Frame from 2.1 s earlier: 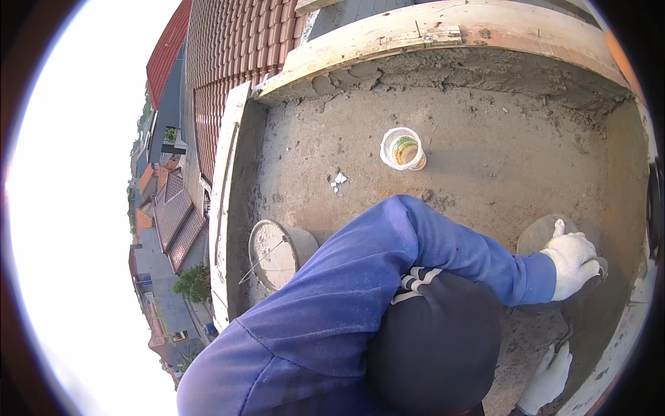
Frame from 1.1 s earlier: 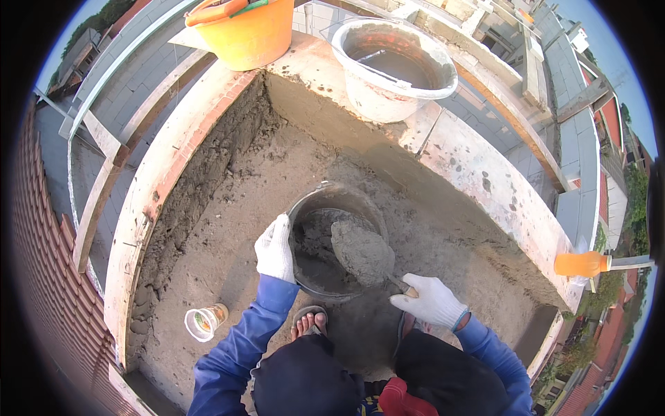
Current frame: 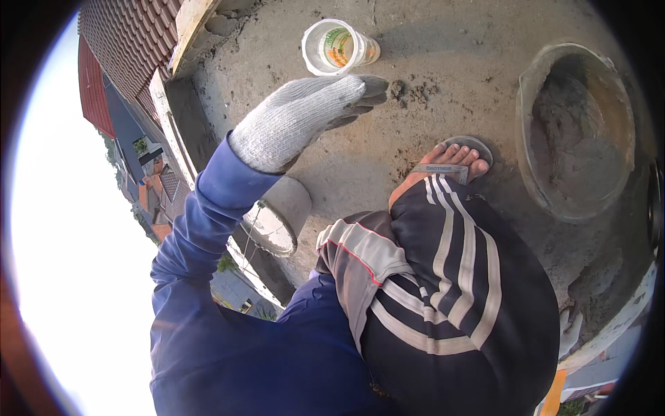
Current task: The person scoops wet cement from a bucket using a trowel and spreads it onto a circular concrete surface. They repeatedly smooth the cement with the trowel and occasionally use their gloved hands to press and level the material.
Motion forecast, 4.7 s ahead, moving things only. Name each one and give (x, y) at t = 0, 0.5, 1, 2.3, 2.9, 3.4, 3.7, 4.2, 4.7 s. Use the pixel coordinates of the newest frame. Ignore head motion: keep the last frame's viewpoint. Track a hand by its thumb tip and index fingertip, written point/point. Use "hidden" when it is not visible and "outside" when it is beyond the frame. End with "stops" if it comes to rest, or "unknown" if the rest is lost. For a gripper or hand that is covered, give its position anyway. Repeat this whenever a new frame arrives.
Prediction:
pointed metal trowel: hidden (532, 316) (564, 337) (564, 280) (592, 308) (596, 283) (598, 311) (571, 289) (592, 246)
right hand: (567, 307)/(568, 306) (513, 352)/(516, 352) (546, 364)/(544, 363) (542, 301)/(545, 305) (565, 323)/(567, 321) (570, 304)/(572, 304) (567, 329)/(569, 325) (550, 309)/(547, 310) (567, 268)/(567, 270)

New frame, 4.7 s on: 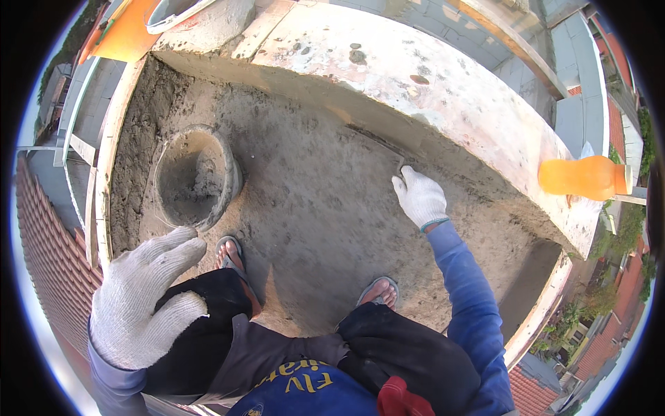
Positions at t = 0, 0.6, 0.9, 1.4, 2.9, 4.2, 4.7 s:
gray cement bucket: (197, 179) (197, 179) (197, 179) (201, 176) (325, 202) (293, 186) (255, 185)
pointed metal trowel: (380, 142) (460, 156) (479, 179) (449, 212) (321, 234) (372, 232) (477, 209)
left hand: (214, 312)/(190, 247) (191, 268)/(187, 220) (139, 223)/(149, 230) (176, 207)/(194, 212) (294, 207)/(288, 168) (231, 179)/(241, 167) (199, 181)/(207, 182)
right hand: (399, 181)/(408, 179) (483, 213)/(486, 207) (483, 235)/(490, 227) (448, 257)/(453, 256) (335, 259)/(351, 270) (409, 276)/(422, 266) (512, 239)/(516, 251)

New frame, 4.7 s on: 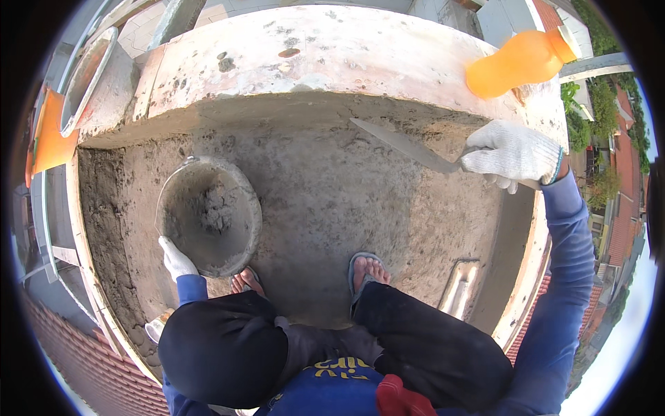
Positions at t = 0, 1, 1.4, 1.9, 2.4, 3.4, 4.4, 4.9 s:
pointed metal trowel: (412, 149) (438, 154) (383, 123) (436, 111) (357, 129) (426, 116) (477, 133) (356, 130)
right hand: (464, 164)/(477, 175) (461, 187)/(469, 184) (416, 157)/(425, 149) (463, 156)/(468, 148) (389, 154)/(400, 149) (468, 161)/(473, 154) (497, 177)/(497, 173) (389, 156)/(399, 150)

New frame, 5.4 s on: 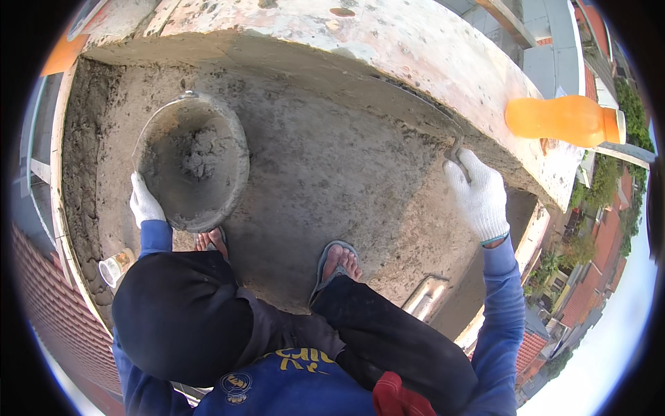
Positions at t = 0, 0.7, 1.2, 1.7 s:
gray cement bucket: (192, 162) (213, 154) (253, 157) (246, 153)
pointed metal trowel: (424, 108) (456, 142) (301, 110) (252, 177)
left hand: (134, 175)/(148, 171) (149, 158)/(163, 151) (222, 137)/(223, 110) (200, 140)/(202, 118)
right hand: (449, 166)/(454, 158) (460, 209)/(469, 191) (344, 163)/(363, 161) (279, 221)/(297, 229)

